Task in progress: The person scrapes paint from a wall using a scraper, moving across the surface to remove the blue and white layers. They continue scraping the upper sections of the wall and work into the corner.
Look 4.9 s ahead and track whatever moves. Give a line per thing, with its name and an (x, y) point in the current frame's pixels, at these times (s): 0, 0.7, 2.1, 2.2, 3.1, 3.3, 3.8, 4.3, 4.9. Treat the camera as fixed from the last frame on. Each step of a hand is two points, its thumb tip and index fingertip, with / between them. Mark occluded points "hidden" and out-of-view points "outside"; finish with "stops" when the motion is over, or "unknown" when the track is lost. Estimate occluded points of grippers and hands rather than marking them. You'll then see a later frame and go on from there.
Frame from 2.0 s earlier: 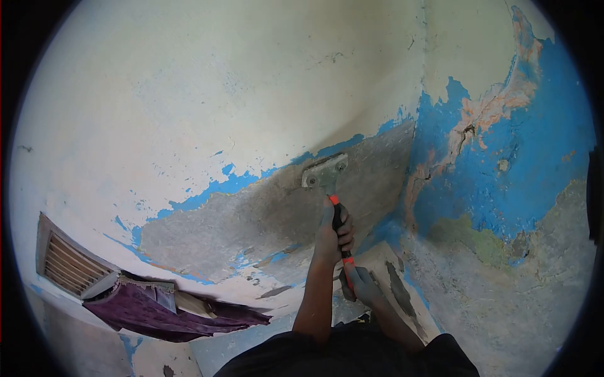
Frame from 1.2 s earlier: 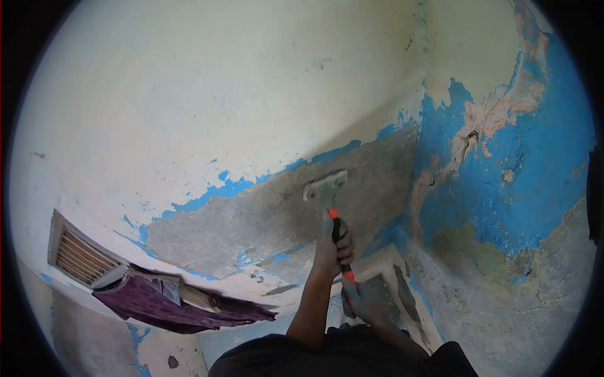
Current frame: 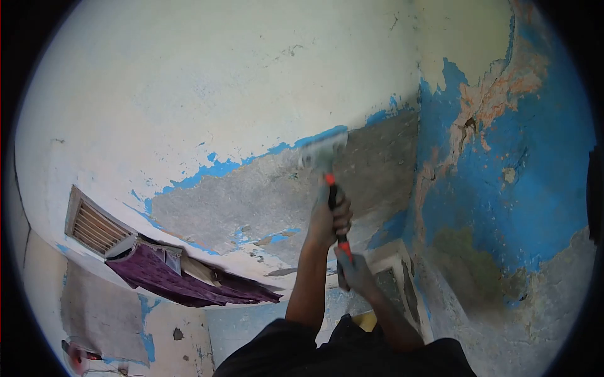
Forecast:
paint scraper with black and orange handle: (333, 196) (342, 203) (342, 187) (343, 203) (343, 192) (345, 198) (352, 194) (354, 187) (360, 185)
left hand: (320, 180)/(336, 204) (331, 183)/(349, 206) (327, 170)/(348, 191) (331, 183)/(349, 202) (330, 177)/(350, 196) (330, 181)/(351, 200) (339, 173)/(355, 199) (343, 163)/(356, 191) (353, 159)/(363, 189)
right hand: (337, 249)/(342, 273) (346, 256)/(354, 279) (354, 241)/(365, 266) (355, 250)/(366, 273) (355, 246)/(366, 268) (357, 250)/(368, 274) (353, 246)/(362, 270) (347, 241)/(354, 266) (346, 242)/(354, 269)

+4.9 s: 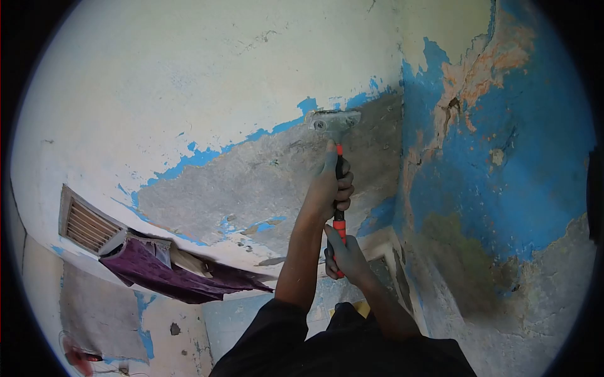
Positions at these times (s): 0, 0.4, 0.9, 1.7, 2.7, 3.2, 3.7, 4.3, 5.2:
paint scraper with black and orange handle: (340, 170) (352, 141) (321, 193) (315, 184) (326, 174) (327, 175) (324, 174) (345, 164) (353, 159)
left hand: (331, 143)/(342, 173) (347, 111)/(355, 142) (310, 205)/(322, 216) (310, 251)/(305, 226) (318, 240)/(312, 222) (314, 236)/(309, 221) (312, 237)/(307, 219) (333, 226)/(327, 212) (343, 215)/(336, 200)
right hand: (327, 228)/(336, 256) (333, 199)/(330, 225) (309, 252)/(303, 258) (311, 181)/(305, 186) (325, 170)/(315, 177) (326, 174)/(315, 178) (326, 172)/(311, 182) (349, 155)/(338, 165) (353, 149)/(343, 163)

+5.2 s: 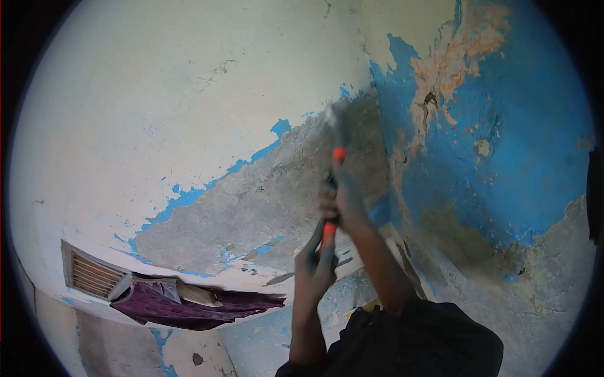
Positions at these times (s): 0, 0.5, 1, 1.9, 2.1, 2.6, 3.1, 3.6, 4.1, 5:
paint scraper with black and orange handle: (336, 173) (346, 159) (355, 151) (347, 158) (356, 155) (356, 157) (357, 153) (354, 148) (351, 146) (347, 161)
left hand: (335, 232)/(326, 217) (338, 223)/(329, 206) (340, 212)/(335, 198) (332, 213)/(336, 198) (337, 212)/(340, 198) (338, 211)/(339, 197) (336, 208)/(335, 194) (332, 200)/(331, 188) (327, 197)/(326, 186) (321, 205)/(324, 195)
right hand: (334, 163)/(326, 179) (349, 141)/(338, 161) (359, 125)/(347, 144) (347, 130)/(338, 147) (358, 126)/(349, 142) (358, 129)/(349, 145) (358, 125)/(349, 141) (359, 114)/(348, 131) (354, 111)/(345, 129) (347, 130)/(341, 146)

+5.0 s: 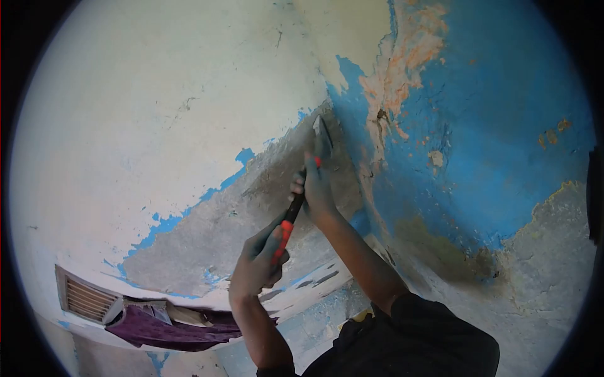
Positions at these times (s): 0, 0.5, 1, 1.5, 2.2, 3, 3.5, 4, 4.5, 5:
paint scraper with black and orange handle: (307, 183) (306, 177) (306, 181) (322, 176) (323, 169) (311, 217) (321, 222) (307, 225) (290, 221) (270, 216)
left hand: (281, 228)/(287, 217) (282, 226)/(287, 215) (288, 230)/(292, 218) (309, 233)/(312, 220) (308, 227)/(309, 215) (337, 259)/(334, 272) (343, 256)/(341, 269) (342, 256)/(344, 264) (337, 255)/(336, 266) (323, 258)/(321, 271)
right hand: (307, 152)/(303, 168) (307, 145)/(303, 160) (307, 149)/(304, 165) (319, 144)/(317, 158) (321, 136)/(317, 148) (305, 194)/(303, 208) (316, 200)/(313, 215) (290, 209)/(292, 218) (267, 204)/(277, 217) (249, 206)/(259, 216)

